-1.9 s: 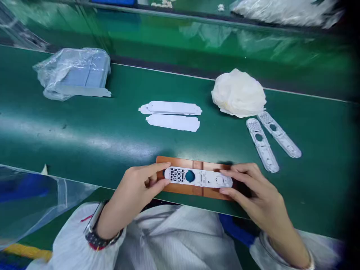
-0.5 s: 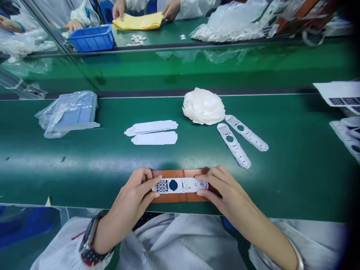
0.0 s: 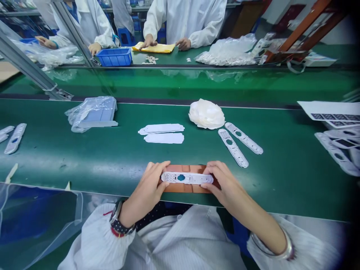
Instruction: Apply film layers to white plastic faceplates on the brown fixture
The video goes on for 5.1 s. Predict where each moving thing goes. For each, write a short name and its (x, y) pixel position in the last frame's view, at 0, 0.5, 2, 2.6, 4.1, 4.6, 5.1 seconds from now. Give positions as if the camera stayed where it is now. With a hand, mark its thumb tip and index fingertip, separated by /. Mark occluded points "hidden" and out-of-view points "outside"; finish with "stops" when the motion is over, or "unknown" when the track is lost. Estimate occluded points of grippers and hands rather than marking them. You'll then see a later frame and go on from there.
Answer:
white plastic faceplate: (187, 178) (97, 169) hidden hidden hidden hidden hidden
white film strip: (164, 128) (164, 128) (164, 128) (164, 128) (163, 129) (180, 168) (185, 177)
left hand: (163, 180)/(173, 166) (74, 168)/(76, 168) (156, 193)/(166, 178) (157, 186)/(158, 164) (162, 172)/(159, 164) (152, 175)/(152, 165) (157, 191)/(162, 176)
right hand: (207, 180)/(203, 180) (186, 180)/(183, 168) (203, 183)/(198, 174) (211, 187)/(204, 176) (175, 129)/(173, 125) (199, 170)/(194, 162) (203, 182)/(198, 171)

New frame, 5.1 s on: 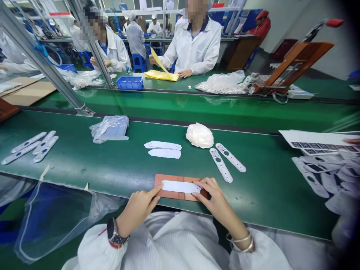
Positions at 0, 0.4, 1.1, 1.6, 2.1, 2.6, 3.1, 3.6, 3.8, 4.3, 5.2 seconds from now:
blue film strip with white backing: (165, 153) (165, 153) (165, 153) (165, 153) (167, 152) (168, 159) (168, 159) (176, 185) (177, 186) (179, 186) (181, 187)
left hand: (157, 196)/(162, 185) (158, 198)/(163, 184) (156, 190)/(155, 174) (154, 153)/(157, 154) (157, 155)/(156, 151) (156, 157)/(160, 156) (154, 158)/(157, 161) (160, 190)/(166, 188) (160, 192)/(168, 189) (162, 194)/(167, 185) (152, 187)/(156, 185)
right hand: (194, 192)/(191, 182) (197, 192)/(194, 182) (196, 186)/(196, 182) (176, 154)/(173, 150) (179, 154)/(177, 149) (182, 159)/(179, 161) (183, 161)/(179, 162) (192, 192)/(188, 193) (193, 192)/(189, 192) (198, 184)/(196, 182) (160, 181)/(161, 184)

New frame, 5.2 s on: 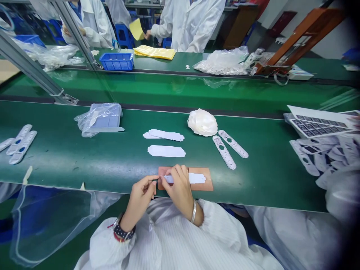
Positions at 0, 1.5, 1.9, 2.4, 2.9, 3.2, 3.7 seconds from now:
left hand: (156, 182)/(160, 179) (161, 177)/(161, 167) (163, 177)/(166, 167) (161, 177)/(165, 167) (159, 175)/(162, 166) (158, 175)/(162, 166) (163, 176)/(164, 165)
right hand: (164, 175)/(165, 178) (167, 176)/(166, 180) (171, 175)/(169, 181) (163, 187)/(161, 180) (165, 184)/(163, 174) (163, 176)/(166, 177) (169, 174)/(167, 181)

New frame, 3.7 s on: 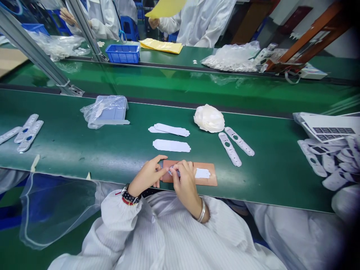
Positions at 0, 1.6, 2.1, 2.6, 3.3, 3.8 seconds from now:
white backing paper strip: hidden (230, 175) (219, 145) (210, 116) hidden hidden
right hand: (174, 168)/(172, 174) (250, 172)/(250, 180) unknown

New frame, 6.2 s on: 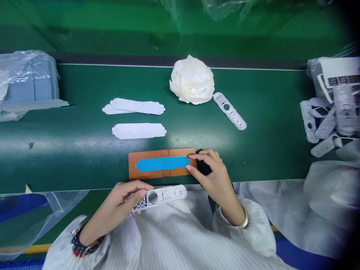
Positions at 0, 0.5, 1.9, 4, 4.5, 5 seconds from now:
white plastic faceplate: (159, 197) (157, 194) (159, 166) outside stops
blue film strip with white backing: (139, 130) (139, 130) (139, 130) (139, 131) (139, 126) (161, 163)
left hand: (148, 190)/(158, 193) (143, 189)/(153, 191) (141, 171)/(143, 162) unknown
right hand: (188, 165)/(187, 158) (183, 202)/(176, 186) (181, 166)/(179, 158) (153, 134)/(151, 125) (155, 127)/(153, 129) (178, 163)/(173, 160)

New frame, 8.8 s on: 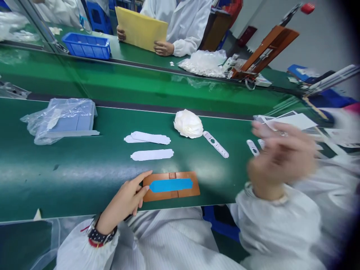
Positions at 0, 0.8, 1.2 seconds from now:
white backing paper strip: (271, 127) (187, 124) hidden
right hand: (267, 144)/(256, 138) (191, 135)/(188, 137) (213, 143)/(218, 138)

